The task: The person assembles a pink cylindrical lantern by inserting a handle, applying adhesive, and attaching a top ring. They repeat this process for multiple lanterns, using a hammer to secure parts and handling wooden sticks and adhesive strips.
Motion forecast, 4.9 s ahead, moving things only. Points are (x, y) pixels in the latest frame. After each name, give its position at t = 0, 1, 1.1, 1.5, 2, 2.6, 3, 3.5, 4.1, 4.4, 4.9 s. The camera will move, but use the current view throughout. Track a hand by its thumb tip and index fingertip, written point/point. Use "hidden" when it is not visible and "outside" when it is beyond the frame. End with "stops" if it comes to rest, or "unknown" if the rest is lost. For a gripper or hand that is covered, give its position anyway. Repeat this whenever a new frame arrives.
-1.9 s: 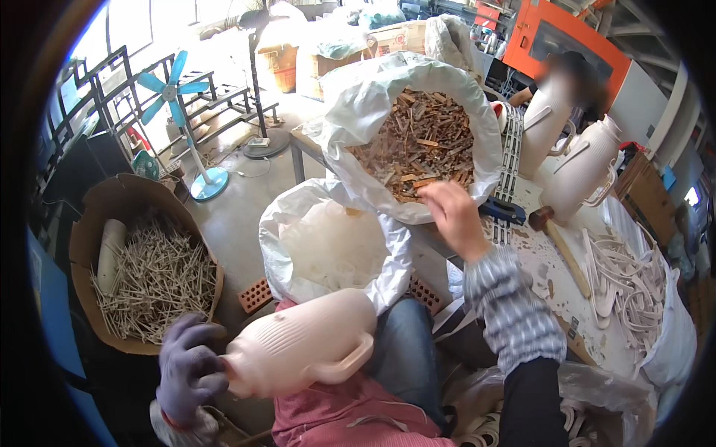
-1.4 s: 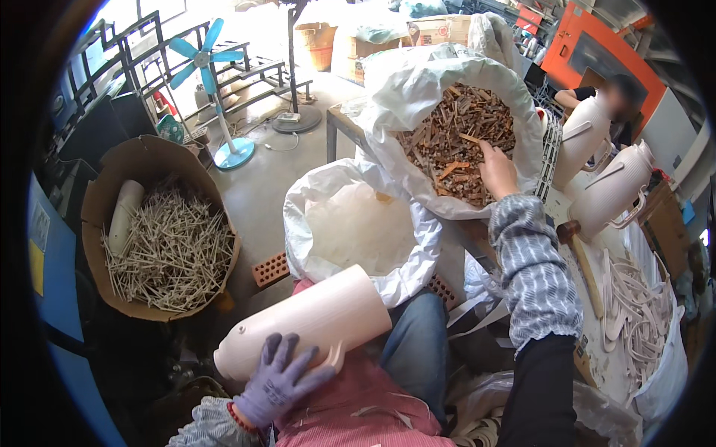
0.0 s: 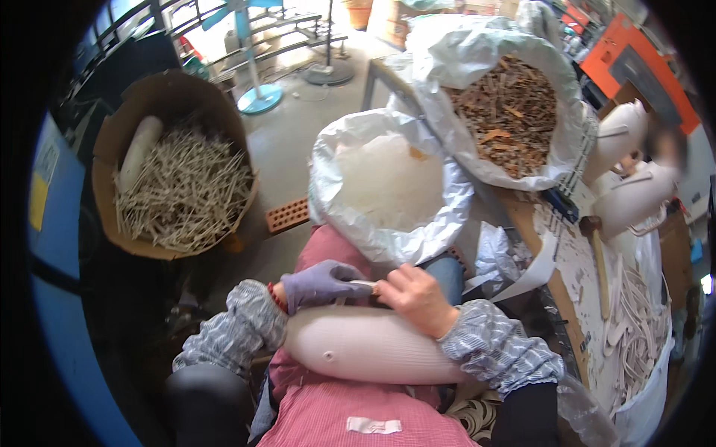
pink plastic flask shell: (375, 345) (384, 330) (379, 332) (371, 328) (389, 323) (391, 329) (392, 328) (392, 328) (505, 326) (508, 295) (499, 287)
wooden-handled mallet: (599, 259) (599, 259) (599, 259) (599, 259) (599, 259) (599, 259) (599, 259) (599, 259) (599, 259) (599, 259) (604, 241)
small copper-colored trim strip: (376, 287) hidden hidden hidden hidden hidden hidden hidden hidden (530, 254) (529, 242)
small copper-colored trim strip: hidden (399, 290) (385, 326) (364, 350) (381, 332) (376, 357) (376, 362) (378, 367) hidden hidden hidden
left hand: (369, 296)/(366, 291) (349, 368)/(364, 333) (350, 368)/(359, 331) (347, 368)/(353, 331) (362, 358)/(377, 325) (355, 374)/(367, 347) (358, 372)/(365, 344) (355, 375)/(372, 352) (464, 270)/(472, 250) (473, 216)/(475, 214) (463, 199)/(462, 197)
right hand: (385, 300)/(389, 292) (408, 319)/(399, 302) (391, 350)/(385, 332) (372, 366)/(373, 358) (387, 363)/(392, 340) (389, 364)/(384, 359) (391, 372)/(386, 365) (390, 376)/(386, 362) (540, 309)/(534, 302) (535, 257)/(535, 256) (590, 232)/(593, 222)

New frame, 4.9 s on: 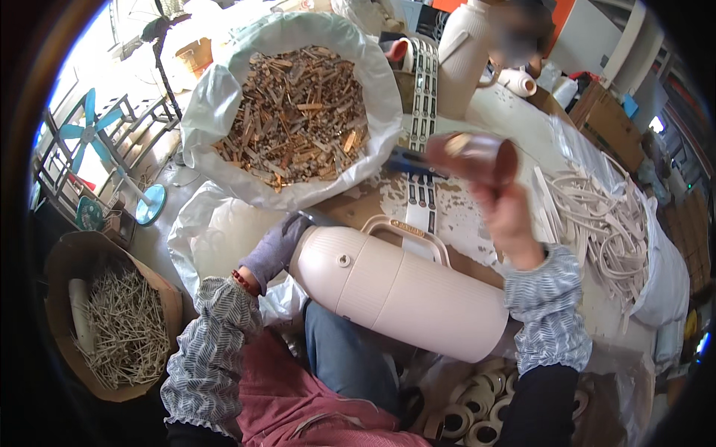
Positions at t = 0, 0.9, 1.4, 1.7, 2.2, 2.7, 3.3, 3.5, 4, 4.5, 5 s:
pink plastic flask shell: (397, 293) (383, 277) (267, 242) (268, 236) (203, 299) (229, 337) (250, 385) (237, 389) (284, 400) outside (269, 427)
wooden-handled mallet: (490, 184) (539, 229) stops
small copper-colored trim strip: (407, 228) (386, 208) (287, 236) (230, 254) (157, 278) (196, 301) hidden hidden hidden hidden hidden
pink plastic base ring: hidden hidden hidden (480, 392) outside (271, 305) hidden hidden hidden hidden hidden
pink U-shaped carry handle: hidden hidden hidden hidden hidden hidden (608, 279) (608, 279) (567, 230) outside (239, 354)
left hand: (305, 229)/(310, 225) (281, 235)/(286, 206) (205, 295)/(207, 275) (183, 278)/(205, 276) (141, 353)/(151, 344) (180, 367)/(186, 362) (172, 439)/(169, 427) (181, 395)/(161, 350) outside (294, 377)/(297, 357) (249, 393)/(245, 388)
right hand: (455, 191)/(460, 172) (484, 396)/(494, 391) (491, 394)/(493, 394) (497, 372)/(496, 370) outside/(343, 441) (281, 339)/(273, 307) (298, 338)/(289, 347) (347, 305)/(340, 293) (574, 261)/(574, 256) (462, 336)/(417, 289) (318, 392)/(309, 384)

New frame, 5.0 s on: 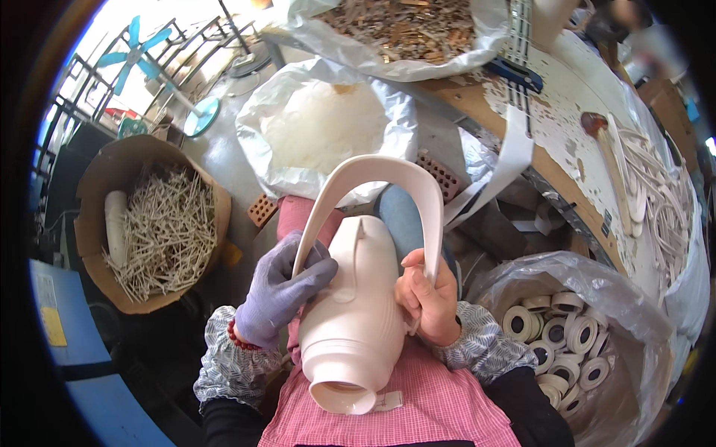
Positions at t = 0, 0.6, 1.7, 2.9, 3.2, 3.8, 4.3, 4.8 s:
pink plastic flask shell: (350, 313) (333, 327) (585, 12) outside stops
pink plastic flask shell: hidden hidden hidden (317, 230) (265, 276) (198, 265) (215, 248) (56, 177)
pink U-shaped carry handle: (380, 170) (193, 243) outside hidden hidden hidden hidden hidden
thin plastic sprue stick: hidden hidden hidden hidden (162, 192) (126, 304) (228, 283) hidden
translucent sealing ring: hidden hidden hidden hidden hidden hidden (377, 142) (413, 167)
left hand: (332, 268)/(325, 263) (352, 266)/(354, 255) (240, 358)/(238, 360) (224, 226)/(210, 192) (165, 241)/(160, 202) (150, 279)/(137, 278) (225, 280)/(206, 266) (85, 166)/(68, 157)
right hand: (415, 270)/(404, 261) (436, 252)/(425, 259) (650, 56)/(646, 60) (346, 208)/(325, 179) (304, 244)/(301, 189) (334, 157)/(329, 143) (368, 153)/(372, 152) (409, 166)/(411, 175)

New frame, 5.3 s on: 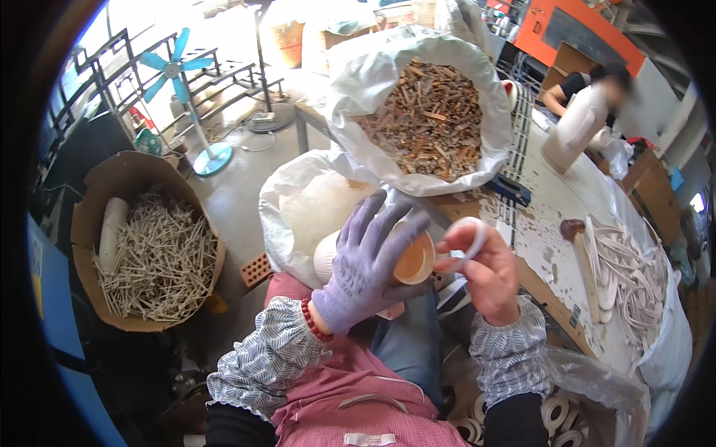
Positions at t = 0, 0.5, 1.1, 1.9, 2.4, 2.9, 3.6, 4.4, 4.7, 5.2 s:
pink plastic flask shell: (375, 259) (364, 262) (384, 279) (337, 317) (325, 321) (326, 319) (303, 369) (363, 374) (357, 376) (350, 376)
translucent sealing ring: (465, 240) (423, 269) hidden hidden hidden hidden hidden hidden hidden hidden
small copper-colored trim strip: hidden hidden hidden hidden hidden hidden hidden (444, 158) (386, 189) (336, 314)
left hand: (422, 278)/(424, 214) (418, 299)/(433, 230) (410, 334)/(442, 305) (310, 246)/(305, 219) (304, 282)/(305, 254) (316, 308)/(309, 257) (274, 316)/(273, 298) (334, 337)/(328, 320) (329, 333)/(326, 301) (326, 322)/(322, 309)
right hand: (469, 261)/(455, 229) (418, 280)/(414, 273) (433, 333)/(428, 331) (511, 250)/(514, 249) (335, 302)/(339, 302) (331, 301)/(340, 298) (354, 245)/(345, 239) (451, 152)/(457, 150) (399, 199)/(398, 197) (346, 324)/(343, 313)

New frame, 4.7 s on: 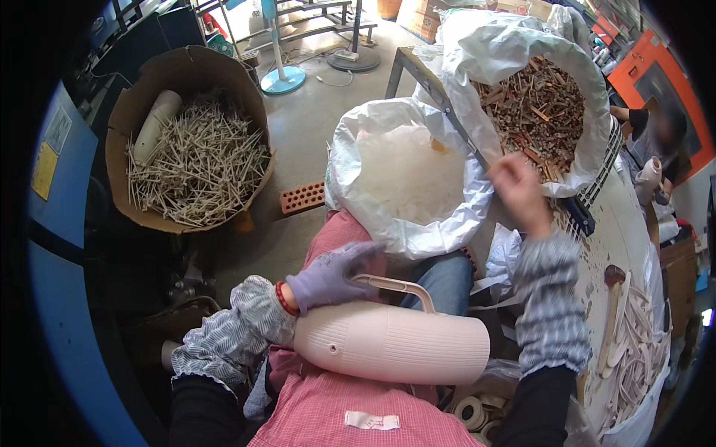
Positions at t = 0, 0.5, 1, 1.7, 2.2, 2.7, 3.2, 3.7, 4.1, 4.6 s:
pink plastic flask shell: (389, 343) (386, 342) (384, 343) (385, 339) (398, 323) (381, 323) (376, 315) (427, 334) (526, 314) (516, 301)
wooden-handled mallet: (611, 311) (611, 311) (611, 311) (611, 311) (611, 311) (611, 311) (611, 311) (611, 311) (615, 297) (587, 269)
small copper-colored trim strip: (483, 163) (392, 271) (383, 285) hidden hidden hidden hidden hidden (565, 276) (547, 261)
left hand: (377, 289)/(385, 254) (381, 277)/(384, 262) (374, 298)/(383, 273) (391, 286)/(383, 287) (361, 333)/(383, 307) (349, 356)/(362, 322) (351, 358)/(354, 322) (371, 318)/(388, 281) (502, 225)/(503, 221) (492, 208)/(502, 203)
right hand: (493, 178)/(492, 176) (399, 285)/(400, 272) (403, 294)/(400, 282) (406, 294)/(405, 283) (534, 157)/(537, 154) (462, 225)/(460, 217) (378, 352)/(372, 344) (435, 339)/(442, 314) (607, 283)/(619, 280) (571, 262)/(579, 257)

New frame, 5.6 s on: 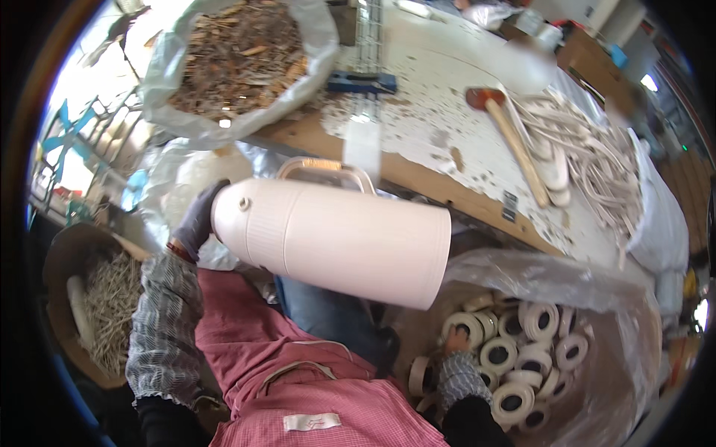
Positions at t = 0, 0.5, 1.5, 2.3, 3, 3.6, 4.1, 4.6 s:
pink plastic flask shell: (332, 241) (261, 276) (231, 354) (210, 332) (214, 368) (222, 372) (252, 365) (208, 369)
small copper-colored trim strip: (321, 164) (214, 227) hidden hidden hidden hidden hidden hidden
pink plastic base ring: (462, 331) (374, 255) hidden hidden hidden hidden hidden hidden
pink U-shaped carry handle: hidden hidden (533, 105) (520, 117) (278, 206) (156, 281) (102, 336) hidden
left hand: (224, 207)/(227, 185) (189, 301)/(179, 286) outside (208, 401)/(205, 389) (199, 324)/(203, 280) (193, 356)/(195, 352) (211, 340)/(216, 337) (157, 363)/(154, 349)
right hand: (446, 337)/(453, 324) (387, 279)/(386, 245) (235, 283)/(240, 289) (528, 149)/(532, 140) (278, 270)/(265, 250) (227, 324)/(220, 317) (248, 299)/(243, 289) (200, 296)/(193, 274)

